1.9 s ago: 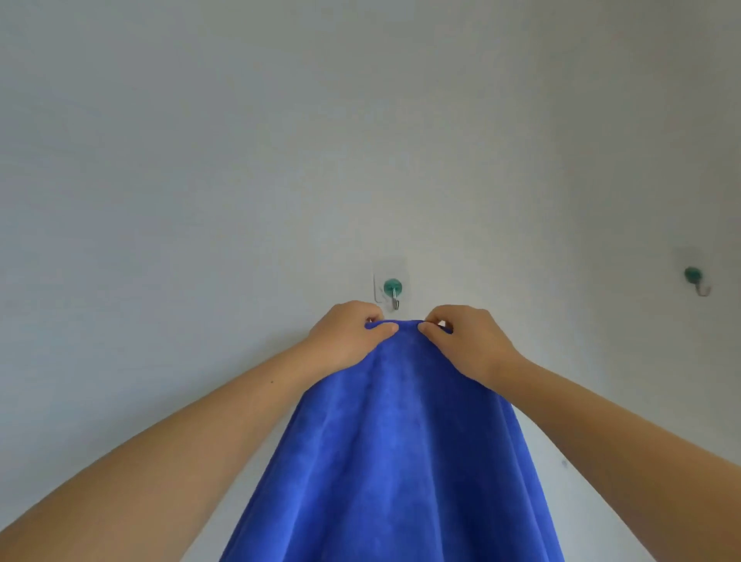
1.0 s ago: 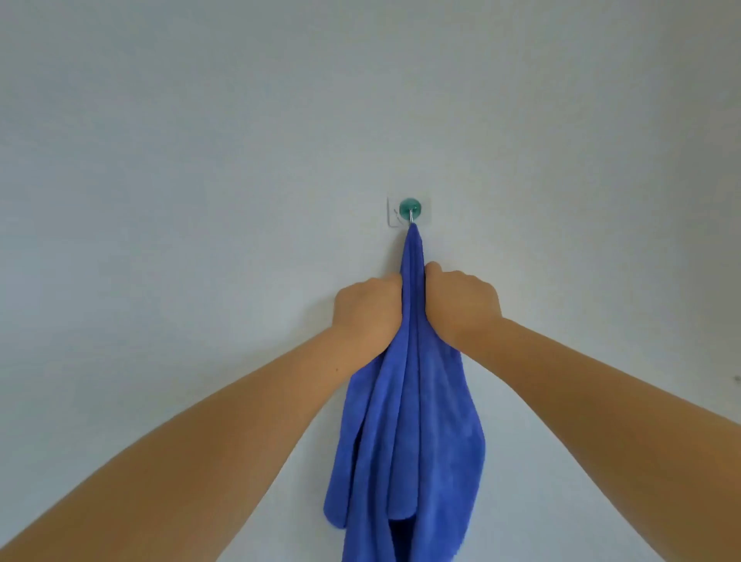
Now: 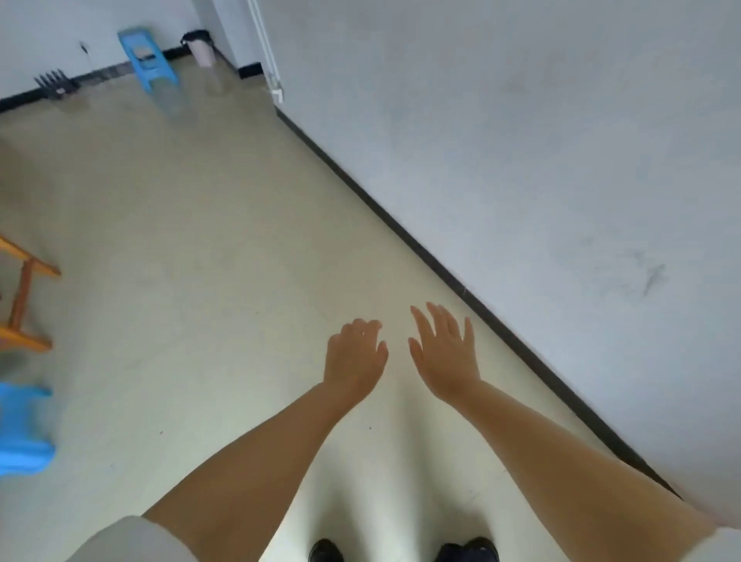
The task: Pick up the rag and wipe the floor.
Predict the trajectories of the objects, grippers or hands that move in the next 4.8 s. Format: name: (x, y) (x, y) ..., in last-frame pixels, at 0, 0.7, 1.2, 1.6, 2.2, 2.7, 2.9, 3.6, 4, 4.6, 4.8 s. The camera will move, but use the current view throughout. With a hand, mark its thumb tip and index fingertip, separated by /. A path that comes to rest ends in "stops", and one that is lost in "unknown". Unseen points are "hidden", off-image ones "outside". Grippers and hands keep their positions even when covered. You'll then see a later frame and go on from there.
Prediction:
left hand: (382, 336)/(379, 317) (166, 362)/(158, 346) (135, 264)/(127, 258) (88, 223)/(84, 221) (91, 147)/(89, 147) (81, 108)/(79, 107) (71, 88)/(70, 88) (93, 48)/(91, 47) (86, 38)/(85, 39) (96, 20)/(96, 22) (99, 9)/(98, 10)
right hand: (410, 340)/(414, 308) (199, 349)/(204, 327) (177, 246)/(182, 237) (124, 206)/(132, 200) (120, 137)/(126, 134) (108, 99)/(113, 99) (98, 78)/(105, 77) (118, 43)/(123, 43) (107, 34)/(111, 34) (118, 16)/(122, 17) (120, 6)/(124, 7)

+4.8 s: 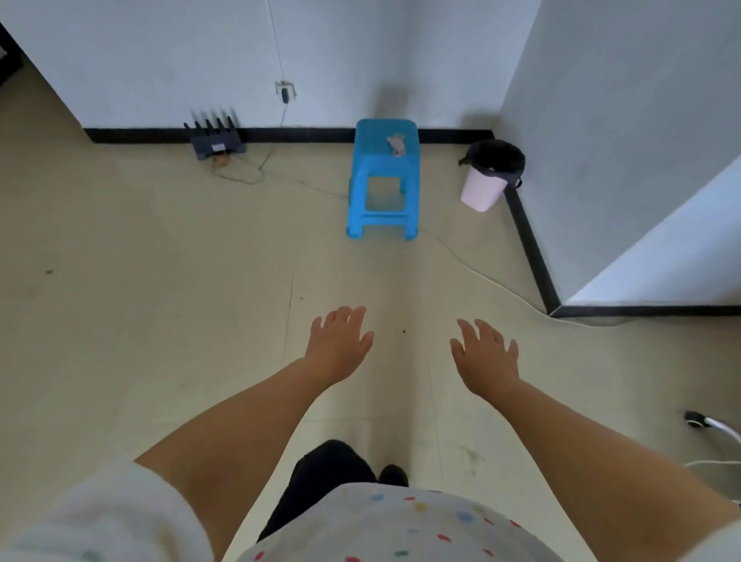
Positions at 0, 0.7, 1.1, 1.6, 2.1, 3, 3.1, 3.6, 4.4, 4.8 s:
small pale lavender rag: (397, 145) (397, 145) (397, 145) (397, 145) (395, 143) (332, 107) (328, 119) (337, 215) outside outside
left hand: (369, 330)/(361, 306) (368, 143)/(364, 137) (378, 118)/(372, 116) (380, 143)/(377, 135) (372, 164)/(376, 153) (325, 139)/(322, 148) (331, 152)/(327, 162) (384, 263)/(378, 280) outside outside
right hand: (457, 338)/(461, 319) (422, 147)/(427, 144) (418, 113)/(419, 113) (395, 133)/(394, 127) (398, 141)/(394, 141) (324, 107)/(325, 108) (320, 119)/(318, 122) (329, 220)/(329, 221) outside outside

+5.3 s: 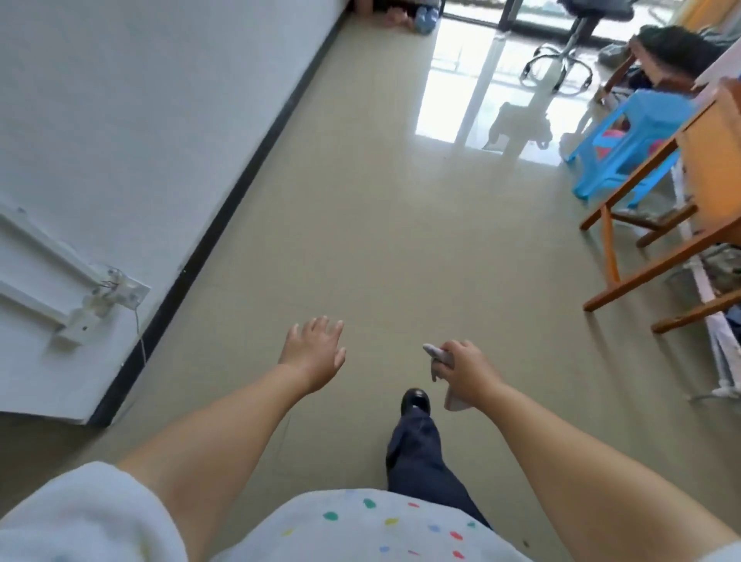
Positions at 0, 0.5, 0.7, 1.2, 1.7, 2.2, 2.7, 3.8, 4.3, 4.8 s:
small pale lavender rag: (443, 371) (354, 214) (304, 207) (258, 244) (213, 299) (212, 302) (274, 325) (258, 257) (273, 243) (264, 280)
left hand: (343, 345)/(337, 317) (284, 242)/(270, 236) (239, 242)/(228, 241) (229, 274)/(220, 277) (250, 324)/(239, 325) (247, 326)/(233, 329) (230, 324)/(219, 328) (233, 299)/(219, 297) stops
right hand: (436, 361)/(440, 357) (335, 199)/(341, 210) (289, 199)/(294, 206) (245, 239)/(248, 245) (219, 295)/(215, 301) (227, 306)/(216, 312) (289, 313)/(281, 323) (259, 272)/(255, 264) (272, 254)/(270, 246) (272, 285)/(266, 286)

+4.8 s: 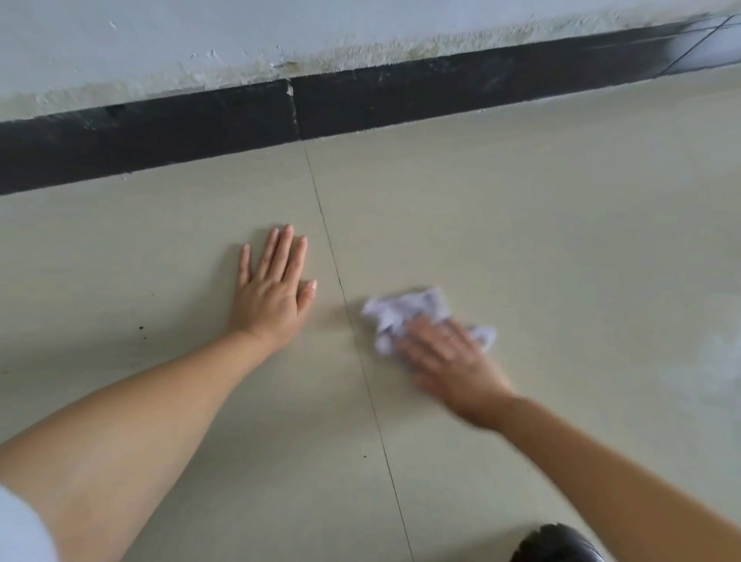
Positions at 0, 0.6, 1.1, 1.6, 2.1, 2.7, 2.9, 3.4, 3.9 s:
small pale lavender rag: (417, 322) (452, 222) (378, 181) (351, 342) (457, 327) (447, 268) (475, 170) (456, 193) (521, 251)
left hand: (311, 285)/(298, 246) (307, 282)/(291, 238) (307, 283)/(291, 238) (307, 281)/(296, 244) (297, 284)/(299, 244) (414, 351)/(391, 308) (421, 333)/(390, 297) (424, 337)/(384, 314) (418, 318)/(391, 300)
right hand: (414, 363)/(403, 333) (428, 260)/(431, 228) (371, 215)/(360, 188) (320, 407)/(324, 360) (410, 365)/(432, 325) (438, 316)/(423, 272) (457, 206)/(450, 170) (445, 228)/(427, 199) (508, 294)/(491, 262)

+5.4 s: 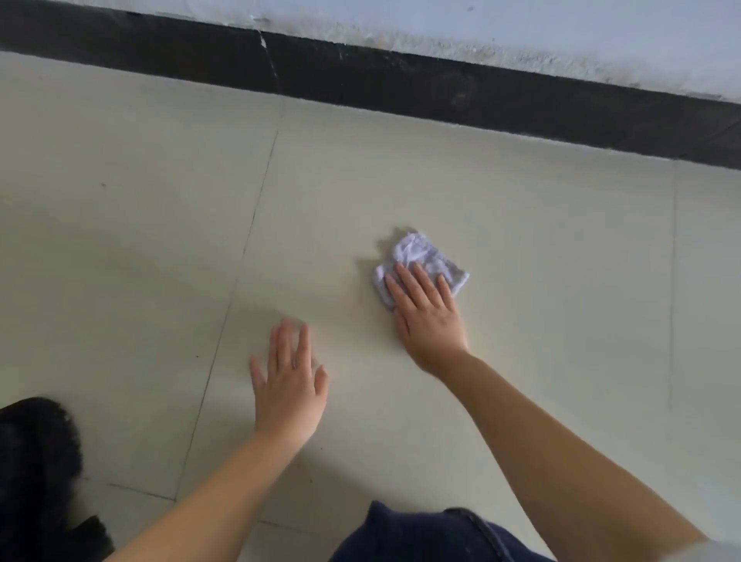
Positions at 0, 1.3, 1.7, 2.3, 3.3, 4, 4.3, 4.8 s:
small pale lavender rag: (419, 270) (549, 218) (427, 196) (530, 283) (626, 383) (532, 366) (545, 360) (640, 360)
left hand: (319, 368)/(305, 334) (378, 323)/(370, 298) (404, 325)/(392, 288) (436, 317)/(428, 279) (418, 359)/(436, 314) (432, 352)/(435, 317) (424, 338)/(429, 308) (489, 272)/(490, 251)
right hand: (399, 308)/(392, 280) (512, 236)/(521, 211) (408, 229)/(399, 201) (493, 306)/(501, 277) (592, 413)/(590, 373) (497, 399)/(498, 364) (529, 394)/(509, 352) (664, 319)/(631, 317)

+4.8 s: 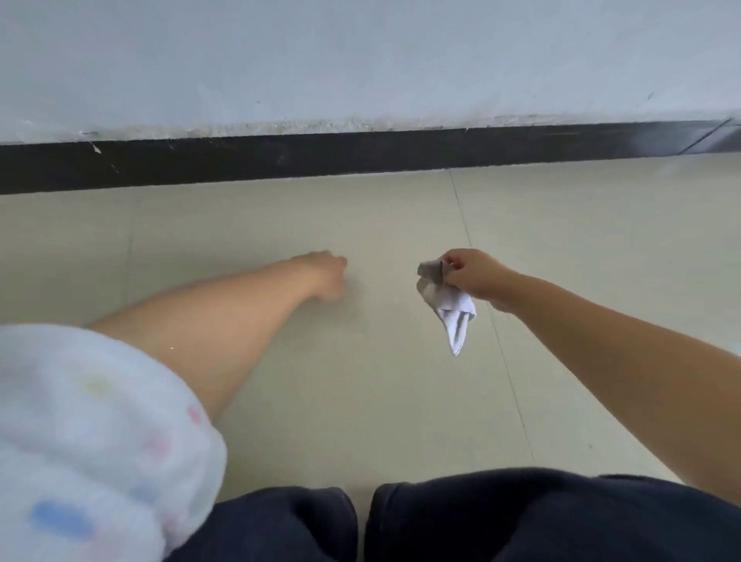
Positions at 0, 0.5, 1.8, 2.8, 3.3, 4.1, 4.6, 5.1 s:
small pale lavender rag: (449, 305) (544, 241) (480, 277) (529, 192) (481, 230) (524, 261) (560, 268) (633, 278)
left hand: (335, 278)/(336, 264) (378, 231)/(383, 229) (427, 276)/(408, 261) (473, 314)/(458, 282) (473, 316)/(457, 282) (459, 302)/(449, 277) (465, 298)/(450, 282) (468, 298)/(452, 286)
right hand: (450, 272)/(436, 278) (543, 198)/(524, 206) (480, 318)/(457, 291) (511, 211)/(504, 189) (472, 259)/(459, 235) (515, 288)/(501, 273) (535, 291)/(532, 279) (597, 285)/(602, 269)

